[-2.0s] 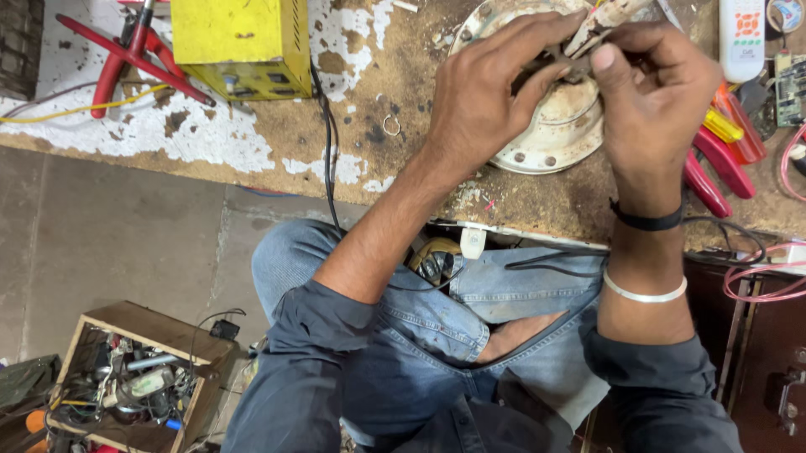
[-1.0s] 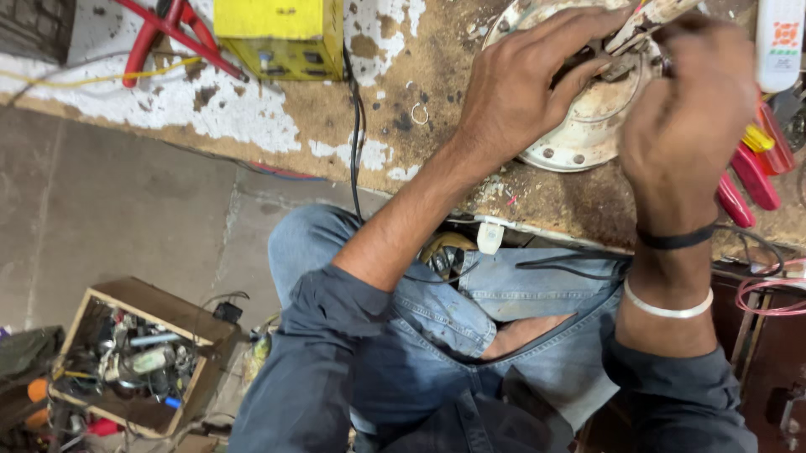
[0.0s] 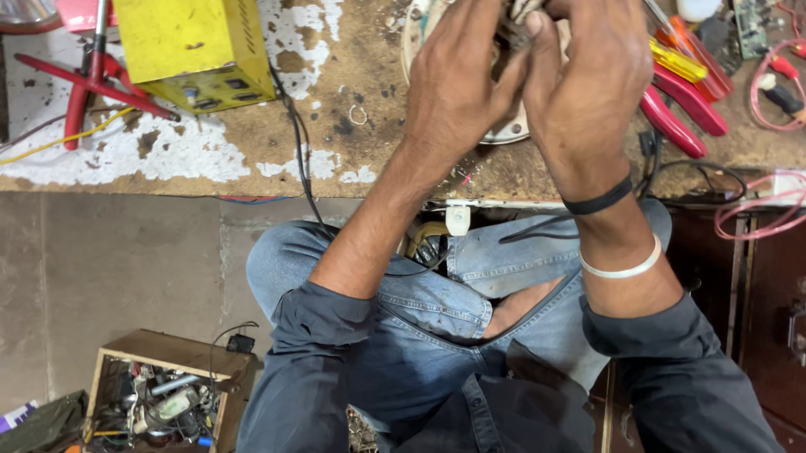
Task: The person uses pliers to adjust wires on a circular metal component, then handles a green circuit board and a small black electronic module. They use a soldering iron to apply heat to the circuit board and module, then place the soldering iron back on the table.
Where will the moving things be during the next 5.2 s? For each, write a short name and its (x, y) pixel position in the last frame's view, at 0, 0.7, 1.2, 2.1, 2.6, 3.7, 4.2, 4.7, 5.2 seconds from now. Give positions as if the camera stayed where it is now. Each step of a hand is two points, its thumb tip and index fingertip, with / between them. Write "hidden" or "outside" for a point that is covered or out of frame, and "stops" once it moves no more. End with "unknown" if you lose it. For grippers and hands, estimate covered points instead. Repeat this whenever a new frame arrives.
red-handled combination pliers: (665, 101) (651, 73) (710, 46) (550, 150) (567, 139) (559, 141) (545, 141) (575, 139) (552, 144)
round white metal fan motor with rod: (491, 57) (509, 50) (506, 49) (503, 54) stops
left hand: (532, 46)/outside (528, 51)/outside (532, 45)/outside (514, 54)/outside (520, 54)/outside (516, 61)/outside (506, 55)/outside (521, 67)/outside (518, 61)/outside
right hand: (543, 21)/(549, 23) (650, 123)/(694, 88) (691, 85)/(711, 79) (571, 217)/(526, 169) (621, 203)/(541, 177) (616, 208)/(542, 173) (569, 212)/(505, 171) (624, 200)/(554, 176) (590, 213)/(507, 163)

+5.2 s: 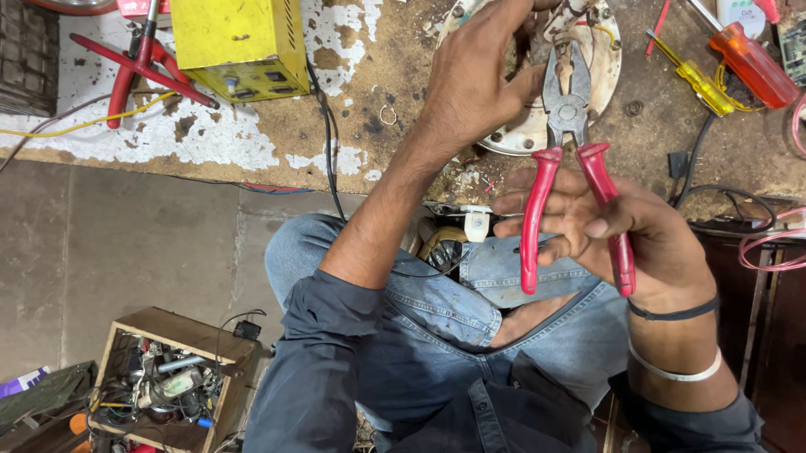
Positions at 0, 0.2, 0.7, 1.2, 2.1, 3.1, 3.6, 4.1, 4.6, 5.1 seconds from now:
round white metal fan motor with rod: (533, 68) (529, 68) (529, 62) (527, 63) (531, 71) (532, 74) (529, 75) (530, 76) (532, 85) (548, 62)
left hand: (542, 73)/(544, 4) (554, 63)/outside (525, 66)/outside (554, 70)/outside (533, 72)/(525, 30) (546, 77)/(526, 32) (533, 76)/(523, 35) (535, 80)/(524, 38) (530, 79)/(520, 45) (526, 48)/outside
right hand: (606, 226)/(525, 172) (604, 215)/(523, 171) (603, 276)/(514, 158) (620, 261)/(506, 220) (626, 282)/(504, 225) (633, 267)/(515, 218) (621, 251)/(527, 221) (630, 259)/(528, 225) (626, 251)/(495, 213) (594, 252)/(487, 217)

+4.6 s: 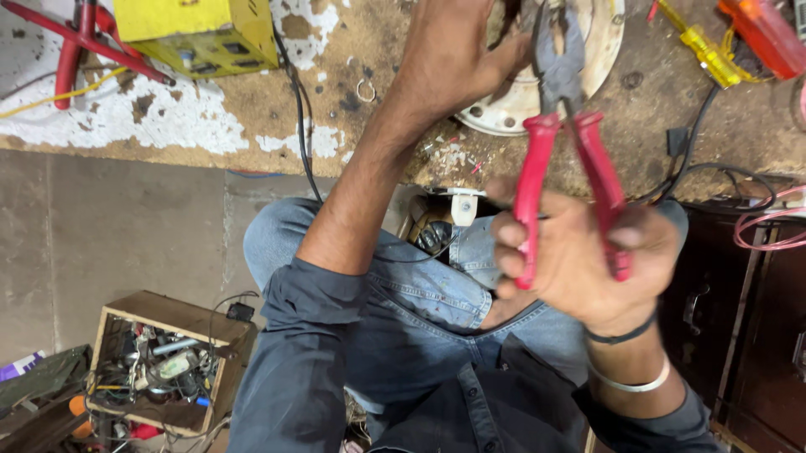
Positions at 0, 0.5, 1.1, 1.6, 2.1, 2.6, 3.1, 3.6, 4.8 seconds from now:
red-handled combination pliers: (563, 128) (548, 122) (519, 133) (534, 141) (559, 144) (518, 164) (540, 144) (544, 146) (543, 171)
round white metal fan motor with rod: (529, 44) (546, 15) (524, 15) (544, 7) (539, 28) (523, 39) (515, 38) (518, 40) (523, 37)
left hand: (527, 38)/outside outside outside outside outside outside outside outside outside
right hand: (630, 231)/(486, 190) (593, 233)/(476, 195) (554, 247)/(463, 212) (590, 247)/(540, 225) (624, 262)/(535, 218) (527, 305)/(428, 217) (576, 290)/(452, 225) (593, 275)/(474, 236) (584, 312)/(478, 247)

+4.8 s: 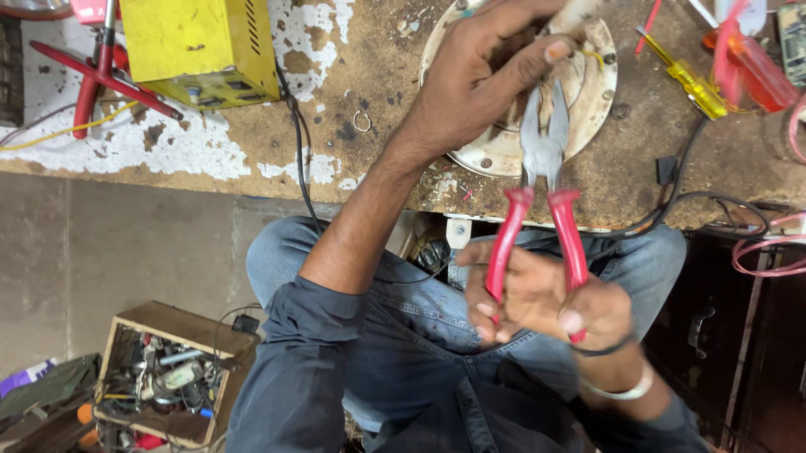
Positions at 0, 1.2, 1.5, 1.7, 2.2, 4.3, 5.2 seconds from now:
red-handled combination pliers: (540, 199) (723, 114) stops
left hand: (560, 50)/(570, 11) (572, 87)/outside outside outside outside (440, 38)/(421, 11) (471, 63)/(459, 51)
right hand: (576, 332)/(478, 268) outside outside outside outside/(674, 45) (564, 150)/(562, 141) unknown

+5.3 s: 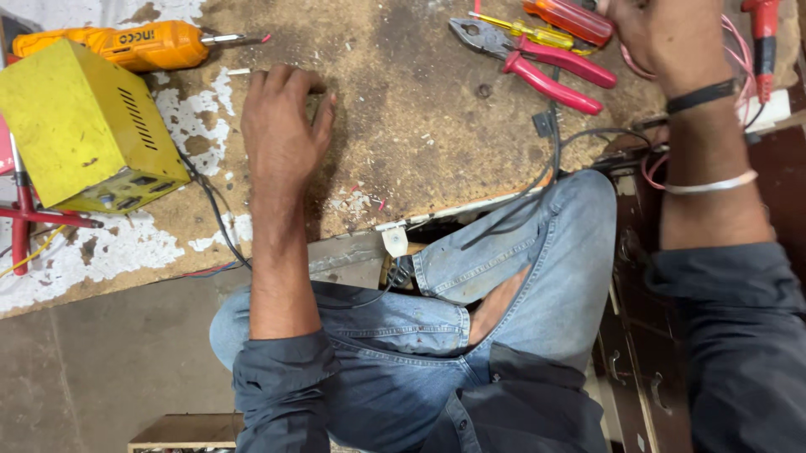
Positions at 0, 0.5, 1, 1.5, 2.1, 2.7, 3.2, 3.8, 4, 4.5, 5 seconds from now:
green circuit board: hidden hidden (379, 117) (357, 103) (355, 106) (366, 115) (365, 118) (364, 121) (367, 121) (364, 112) (355, 94)
left hand: (332, 97)/(318, 89) (334, 98)/(317, 89) (344, 99)/(340, 85) (349, 112)/(333, 93) (345, 106)/(345, 91) (352, 116)/(352, 93) (352, 121)/(352, 97) (351, 122)/(350, 101) (355, 123)/(353, 101) (354, 115)/(334, 75) (346, 108)/(314, 66)
right hand: (622, 15)/(628, 4) (633, 6)/outside (401, 105)/(393, 94) (378, 93)/(361, 71) (376, 102)/(356, 71) (395, 99)/(376, 84) (393, 103)/(375, 87) (395, 107)/(374, 91) (396, 106)/(376, 93) (399, 94)/(375, 82) (395, 71)/(380, 71)

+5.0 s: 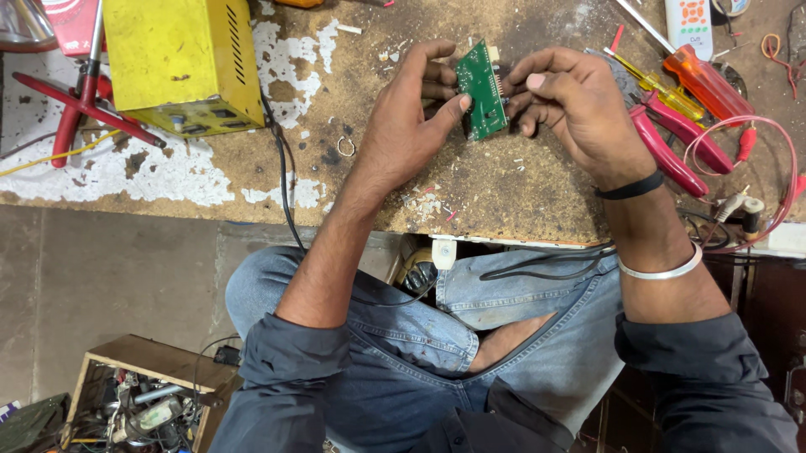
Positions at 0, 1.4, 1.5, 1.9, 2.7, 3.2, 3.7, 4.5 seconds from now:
green circuit board: (481, 91) (515, 94) (512, 96) (513, 95) (511, 67) (512, 67) (517, 71) (516, 79)
left hand: (467, 103)/(450, 47) (496, 132)/(498, 57) (496, 131)/(499, 56) (497, 121)/(499, 40) (476, 98)/(477, 69) (484, 92)/(474, 69) (491, 84)/(474, 88) (489, 86)/(460, 95)
right hand: (534, 81)/(518, 76) (513, 85)/(514, 52) (509, 87)/(511, 55) (512, 83)/(508, 60) (531, 75)/(521, 40) (527, 70)/(511, 58) (521, 75)/(507, 61) (516, 80)/(504, 67)

